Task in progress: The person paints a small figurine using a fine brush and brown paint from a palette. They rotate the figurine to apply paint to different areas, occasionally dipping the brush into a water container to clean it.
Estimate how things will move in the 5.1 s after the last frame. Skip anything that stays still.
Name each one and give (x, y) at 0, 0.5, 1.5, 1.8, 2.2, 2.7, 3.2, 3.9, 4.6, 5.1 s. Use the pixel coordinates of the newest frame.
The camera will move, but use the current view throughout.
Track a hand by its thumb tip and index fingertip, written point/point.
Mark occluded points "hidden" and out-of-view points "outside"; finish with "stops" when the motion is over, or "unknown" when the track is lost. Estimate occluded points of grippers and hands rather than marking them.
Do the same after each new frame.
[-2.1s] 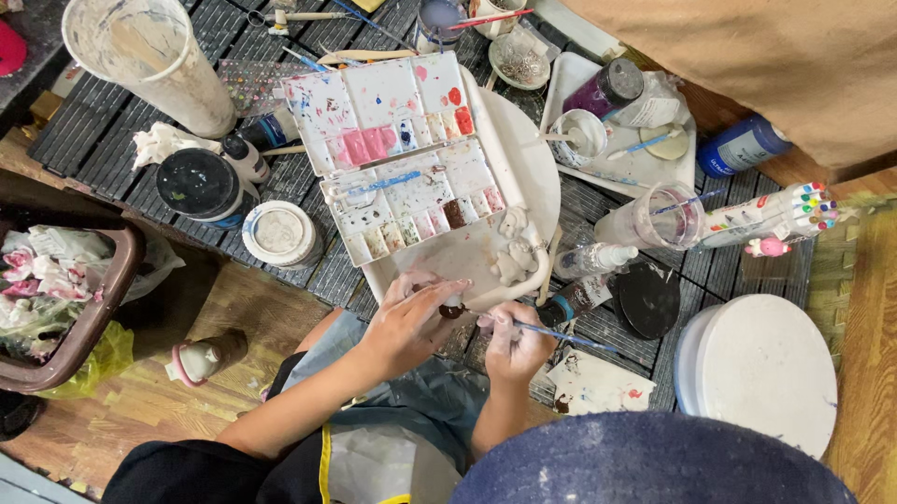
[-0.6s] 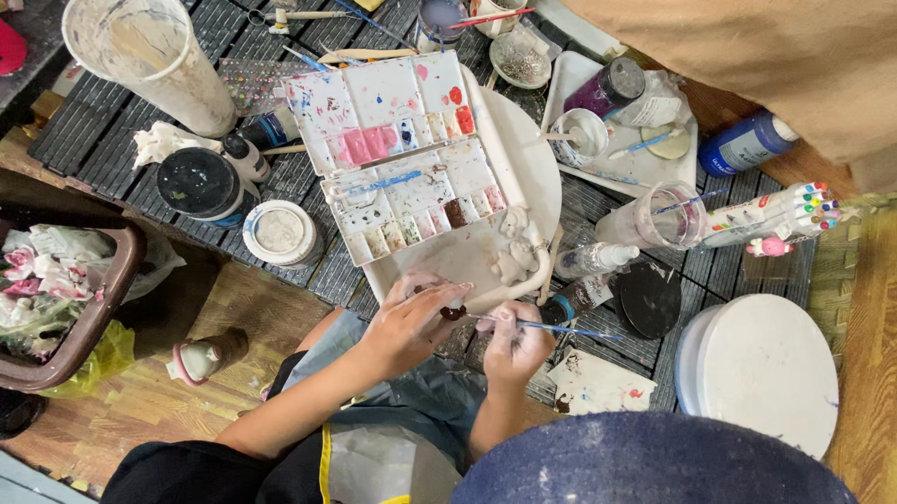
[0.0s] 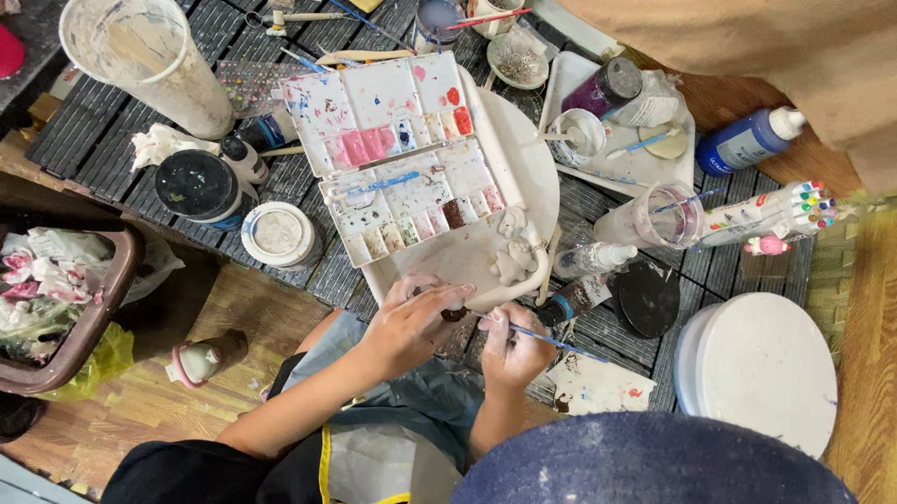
fine blue paintbrush: (538, 336) (537, 339) (538, 335) (538, 339) (532, 356) (533, 357) (540, 352) (541, 369) (533, 360) (546, 356)
left hand: (454, 328)/(467, 289) (454, 328)/(465, 288) (458, 327)/(464, 286) (460, 326)/(465, 287) (459, 329)/(466, 285) (456, 330)/(464, 283) (453, 327)/(461, 281) (456, 323)/(459, 281) (455, 326)/(457, 269) (458, 327)/(457, 273)
right hand: (500, 309)/(500, 308) (500, 308)/(497, 309) (509, 315)/(498, 309) (508, 316)/(499, 309) (502, 328)/(496, 319) (502, 330)/(497, 318) (509, 328)/(499, 323) (509, 344)/(502, 337) (498, 336)/(496, 328) (520, 338)/(511, 328)

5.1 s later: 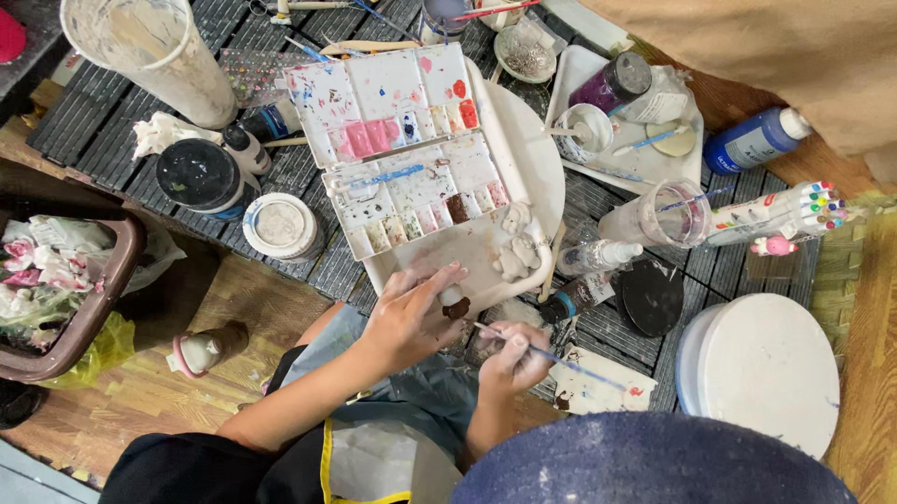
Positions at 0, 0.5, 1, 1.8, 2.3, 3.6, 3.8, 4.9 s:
fine blue paintbrush: (548, 354) (547, 355) (548, 352) (544, 354) (555, 345) (608, 284) (630, 317) (497, 361)
small clear spray bottle: (598, 256) (598, 256) (598, 256) (598, 256) (598, 256) (604, 260) (628, 289) (480, 346)
left hand: (460, 324)/(460, 269) (460, 326)/(460, 271) (459, 328)/(460, 271) (458, 325)/(463, 274) (458, 325)/(462, 276) (452, 324)/(437, 262) stops
right hand: (522, 335)/(513, 325) (524, 341)/(512, 330) (524, 338)/(512, 329) (515, 337)/(506, 328) (532, 329)/(521, 323) (584, 254)/(614, 275) (611, 277)/(642, 301) (465, 332)/(483, 344)

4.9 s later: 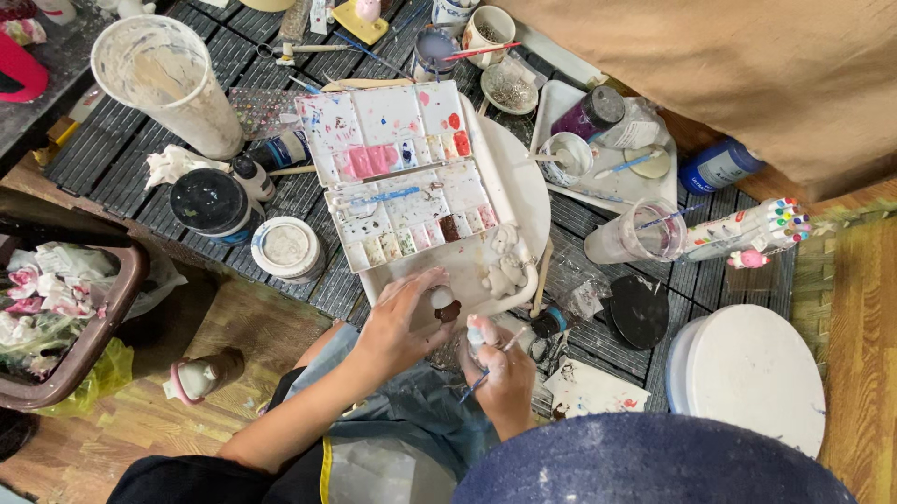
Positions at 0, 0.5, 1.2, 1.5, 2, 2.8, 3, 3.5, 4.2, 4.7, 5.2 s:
fine blue paintbrush: (493, 364) (559, 347) (557, 399) (528, 370) (533, 358) (559, 354) (535, 359) (537, 346) (535, 353) (543, 344) (537, 357)
small clear spray bottle: (476, 350) (547, 325) (531, 313) stops
left hand: (449, 327)/(440, 271) (447, 326)/(442, 273) (449, 328)/(444, 274) (451, 328)/(446, 276) (451, 329)/(449, 278) (451, 328)/(452, 282) (454, 326)/(449, 285) (455, 327)/(452, 292) stops
right hand: (462, 338)/(480, 347) (522, 312)/(557, 328) (551, 390)/(542, 363) (505, 360)/(496, 350) (507, 340)/(498, 333) (529, 336)/(519, 331) (508, 343)/(507, 335) (504, 330)/(502, 323) (503, 330)/(501, 324) (516, 327)/(512, 323) (506, 335)/(504, 329)

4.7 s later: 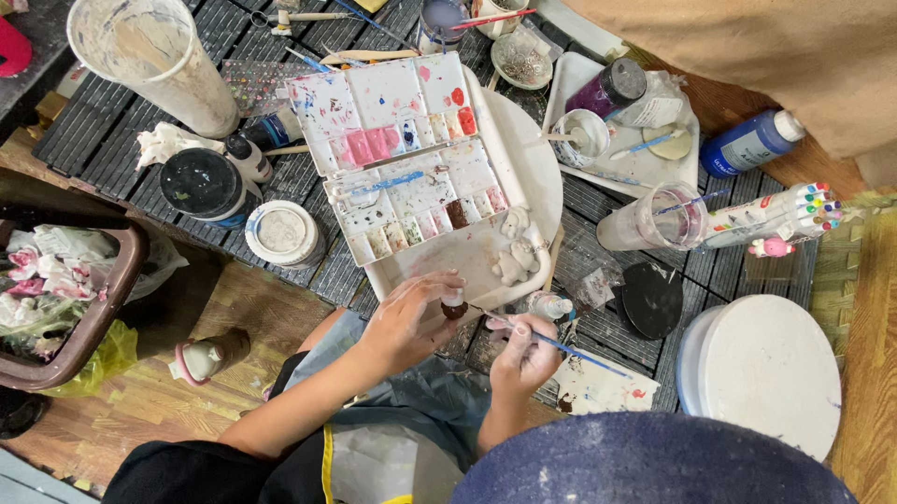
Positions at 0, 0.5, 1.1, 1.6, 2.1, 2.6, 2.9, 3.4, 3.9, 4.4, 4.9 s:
fine blue paintbrush: (551, 342) (544, 356) (560, 351) (555, 350) (502, 375) (504, 374) (507, 373) (514, 376) (516, 371) stops
left hand: (458, 323)/(453, 293) (459, 324)/(454, 294) (455, 332)/(435, 296) (449, 333)/(433, 294) (454, 331)/(424, 292) stops
right hand: (523, 323)/(518, 318) (512, 332)/(509, 325) (534, 334)/(535, 326) (523, 342)/(524, 329) (491, 367)/(505, 356) (490, 356)/(500, 348) (497, 362)/(506, 350) (501, 363)/(511, 349) (503, 361)/(511, 346) (500, 359)/(509, 343) (502, 355)/(506, 341)

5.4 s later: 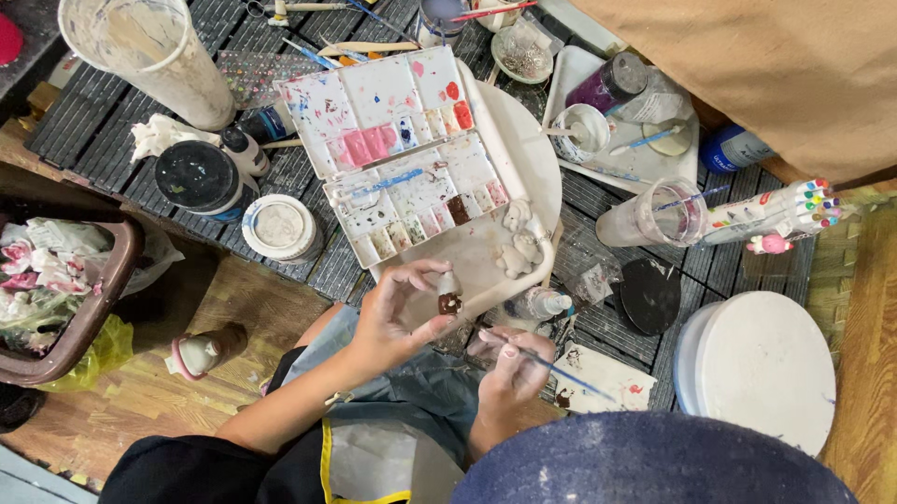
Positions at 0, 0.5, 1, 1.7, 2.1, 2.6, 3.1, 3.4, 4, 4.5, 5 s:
small brown and white figurine: (450, 294) (446, 294) (447, 294) (449, 297) (450, 298) (449, 298) (442, 293) (437, 287) (411, 288) (435, 306) (444, 309)
fine blue paintbrush: (548, 364) (533, 346) (532, 348) (543, 348) (539, 358) (542, 347) (595, 359) (533, 345) (499, 260) (504, 360) (513, 360)
left hand: (450, 323)/(426, 288) (439, 317)/(423, 279) (437, 315)/(425, 279) (440, 320)/(427, 282) (441, 321)/(427, 282) (441, 320)/(428, 282) (434, 311)/(433, 261) (427, 307)/(426, 260) (395, 288)/(416, 260) (403, 303)/(449, 276) (417, 307)/(454, 277)
right hand: (511, 343)/(520, 333) (510, 340)/(514, 329) (496, 332)/(505, 323) (502, 328)/(512, 318) (493, 341)/(502, 329) (501, 328)/(510, 315) (554, 332)/(563, 328) (514, 319)/(519, 305) (474, 246)/(477, 235) (503, 368)/(504, 348) (505, 351)/(497, 333)

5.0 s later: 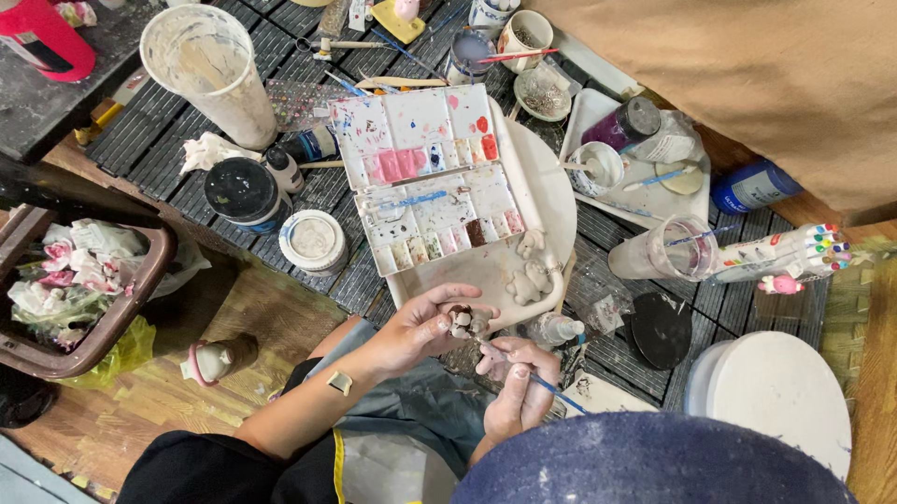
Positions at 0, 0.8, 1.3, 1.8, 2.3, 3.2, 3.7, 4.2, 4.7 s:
fine blue paintbrush: (531, 375) (526, 373) (566, 371) (574, 355) (571, 331) (561, 373) (574, 371) (573, 362) (580, 364)
white folding paint palette: (428, 179) (428, 179) (428, 179) (428, 179) (428, 179) (428, 179) (428, 179) (428, 179) (438, 164)
left hand: (443, 318)/(477, 294) (447, 320)/(479, 295) (450, 321)/(479, 297) (447, 311)/(485, 304) (441, 305)/(491, 312) (441, 307)/(491, 314) (443, 306)/(488, 317) (441, 307)/(490, 315) (463, 334)/(450, 282)
right hand: (524, 366)/(516, 349) (521, 370)/(524, 353) (528, 349)/(534, 333) (546, 338)/(549, 325) (539, 323)/(537, 313) (531, 354)/(539, 340) (530, 349)/(536, 337) (548, 345)/(551, 333) (555, 345)/(555, 331)

